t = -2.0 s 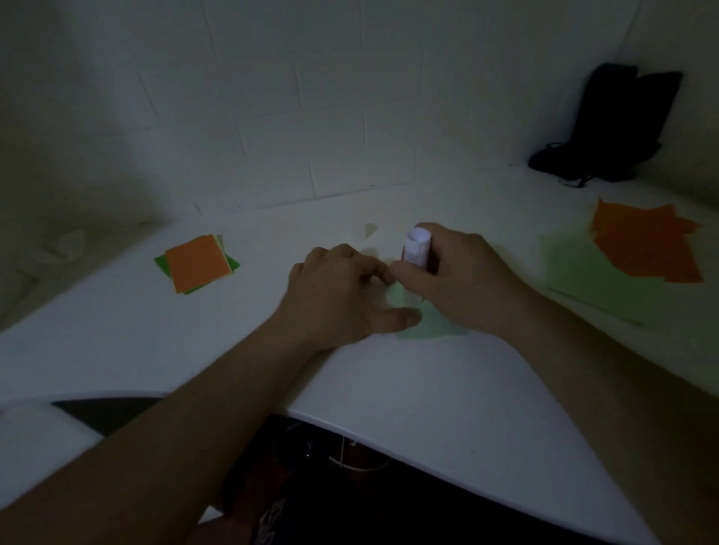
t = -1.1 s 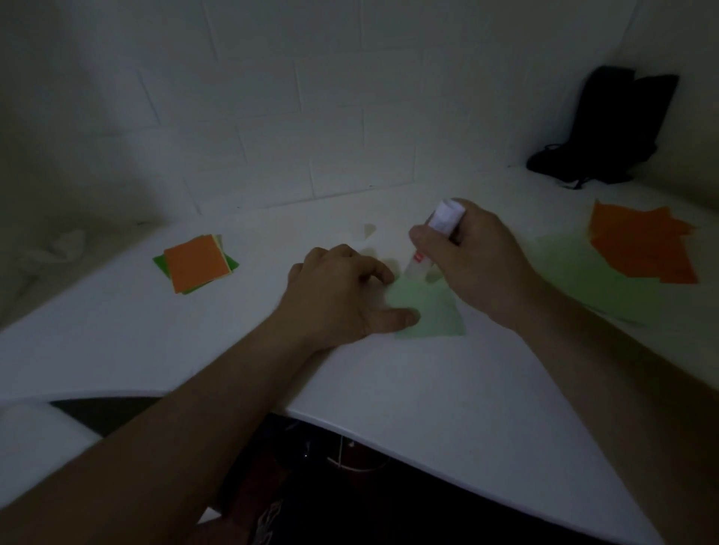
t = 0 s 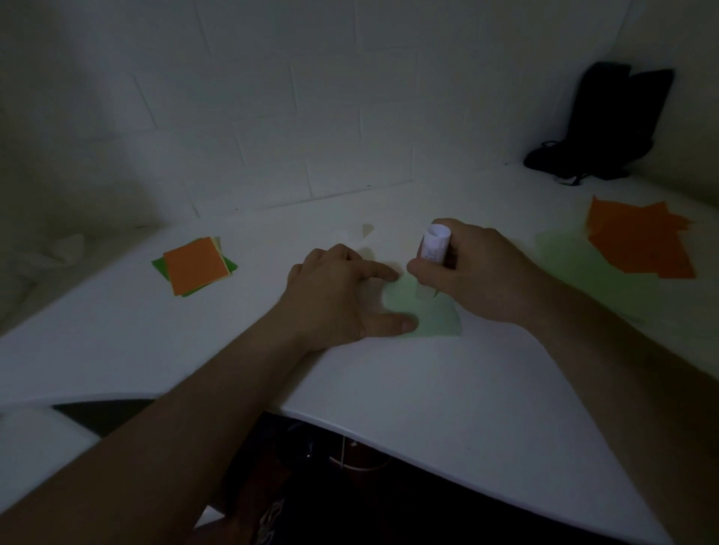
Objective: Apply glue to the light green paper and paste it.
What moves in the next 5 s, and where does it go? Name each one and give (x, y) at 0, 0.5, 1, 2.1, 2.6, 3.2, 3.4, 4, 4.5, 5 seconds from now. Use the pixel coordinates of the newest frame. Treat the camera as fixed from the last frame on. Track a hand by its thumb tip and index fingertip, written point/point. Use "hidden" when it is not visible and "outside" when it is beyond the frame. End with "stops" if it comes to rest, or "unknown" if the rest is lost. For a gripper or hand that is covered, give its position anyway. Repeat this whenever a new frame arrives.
white glue stick: (431, 254) (449, 255) (444, 235) (395, 264) (423, 229) (417, 260) (427, 258) (451, 259) (445, 243) (414, 265)
right hand: (410, 264)/(428, 262) (431, 264)/(456, 266) (425, 243)/(438, 246) (372, 269)/(388, 262) (403, 221)/(415, 236) (394, 269)/(412, 268) (407, 268)/(424, 268) (432, 269)/(452, 271) (426, 252)/(446, 258) (394, 272)/(409, 276)

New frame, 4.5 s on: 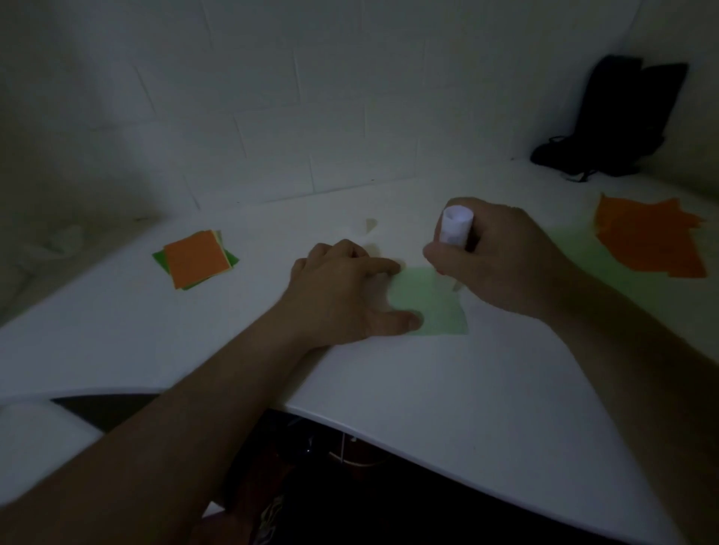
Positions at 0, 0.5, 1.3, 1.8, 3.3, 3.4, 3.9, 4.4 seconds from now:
white glue stick: (452, 238) (420, 260) (404, 259) (397, 261) (445, 256) (449, 256) (454, 259) (420, 256)
left hand: (418, 319)/(398, 260) (418, 319)/(405, 257) (414, 324)/(402, 257) (414, 322)/(400, 267) (412, 330)/(392, 236) (407, 332)/(392, 239) (407, 334)/(391, 238) (408, 334)/(388, 232)
right hand: (433, 248)/(452, 254) (399, 267)/(415, 271) (382, 265)/(403, 267) (376, 268)/(395, 267) (423, 265)/(442, 267) (426, 264)/(444, 267) (434, 264)/(460, 269) (400, 265)/(418, 271)

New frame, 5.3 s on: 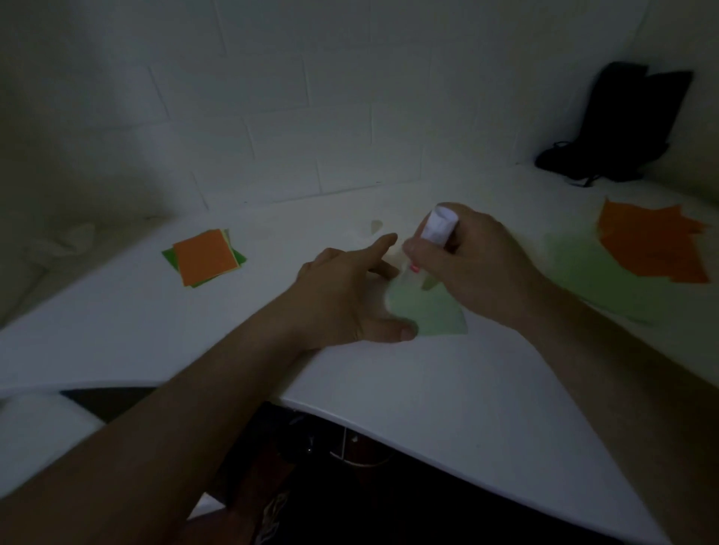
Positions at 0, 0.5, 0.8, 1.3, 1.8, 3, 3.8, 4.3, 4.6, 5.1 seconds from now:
white glue stick: (429, 242) (414, 266) (424, 264) (442, 263) (458, 263) (414, 267) (400, 268) (416, 270) (434, 269) (461, 268)
left hand: (413, 333)/(398, 236) (412, 334)/(399, 237) (409, 334)/(393, 231) (409, 337)/(395, 233) (409, 335)/(395, 234) (413, 332)/(400, 244) (415, 332)/(398, 238) (410, 331)/(390, 222) stops
right hand: (408, 242)/(421, 253) (392, 273)/(406, 275) (402, 272)/(417, 273) (420, 272)/(441, 277) (439, 271)/(466, 271) (390, 276)/(401, 279) (379, 272)/(385, 270) (395, 279)/(411, 283) (412, 278)/(430, 284) (439, 279)/(456, 281)

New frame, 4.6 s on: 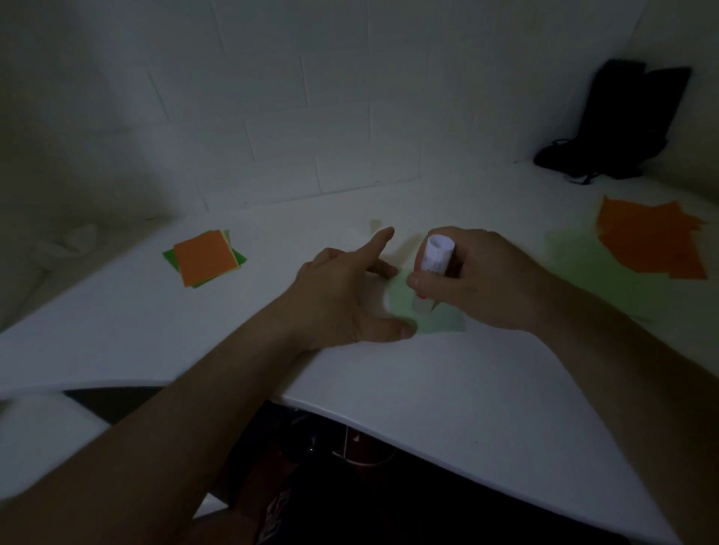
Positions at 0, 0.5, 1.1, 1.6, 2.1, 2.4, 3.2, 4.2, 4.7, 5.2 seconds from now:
white glue stick: (433, 267) (459, 266) (475, 253) (424, 270) (407, 270) (409, 270) (416, 269) (404, 289) (431, 257) (415, 267)
left hand: (408, 332)/(389, 225) (405, 333)/(389, 226) (404, 334)/(398, 256) (402, 334)/(393, 278) (404, 331)/(404, 289) (382, 317)/(399, 288) (390, 289)/(395, 275) (380, 277)/(395, 288) (380, 277)/(396, 270) (381, 275)/(397, 271)
right hand: (410, 277)/(429, 283) (437, 277)/(454, 279) (452, 260)/(474, 268) (407, 279)/(420, 280) (390, 279)/(405, 279) (391, 277)/(408, 278) (401, 277)/(419, 279) (384, 293)/(402, 293) (407, 249)/(426, 263) (395, 275)/(413, 277)

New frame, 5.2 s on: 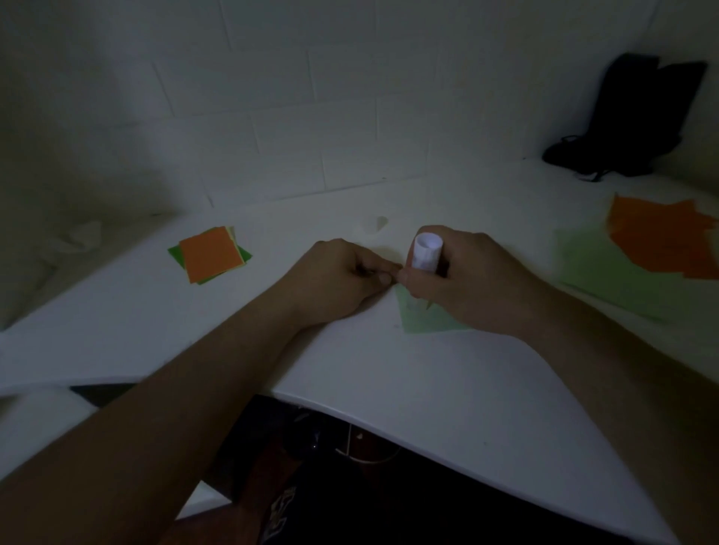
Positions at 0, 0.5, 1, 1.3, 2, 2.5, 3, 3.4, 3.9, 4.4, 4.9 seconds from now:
white glue stick: (424, 265) (424, 278) (446, 262) (433, 266) (441, 289) (444, 267) (449, 284) (457, 259) (456, 279) (475, 261) (459, 271)
right hand: (403, 272)/(422, 275) (401, 284)/(424, 288) (422, 260)/(438, 267) (414, 271)/(428, 274) (417, 294)/(443, 296) (425, 274)/(441, 277) (425, 289)/(445, 291) (440, 258)/(452, 266) (434, 284)/(457, 291) (447, 255)/(465, 267) (438, 275)/(452, 279)

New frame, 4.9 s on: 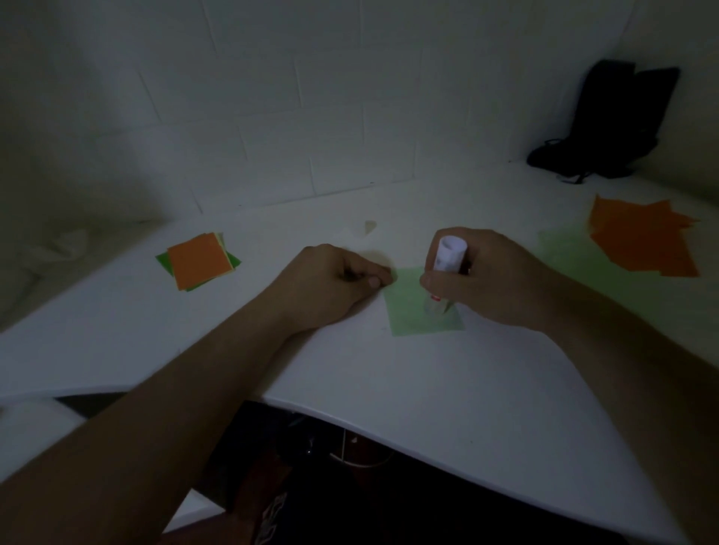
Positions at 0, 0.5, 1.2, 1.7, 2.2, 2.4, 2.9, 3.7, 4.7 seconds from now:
white glue stick: (444, 273) (449, 280) (454, 270) (460, 290) (464, 275) (472, 286) (495, 212) (414, 197) (446, 178)
left hand: (375, 277)/(390, 273) (374, 277)/(390, 274) (374, 277)/(390, 273) (375, 278)/(390, 274) (374, 277)/(389, 273) (375, 277)/(389, 273) (391, 284)/(392, 285) (364, 232)/(370, 231) (382, 257)/(406, 251)
right hand: (423, 278)/(438, 281) (426, 287)/(444, 289) (432, 277)/(446, 278) (435, 292)/(448, 291) (440, 283)/(449, 282) (449, 297)/(449, 293) (474, 193)/(485, 215) (423, 220)/(432, 198) (574, 277)/(587, 251)

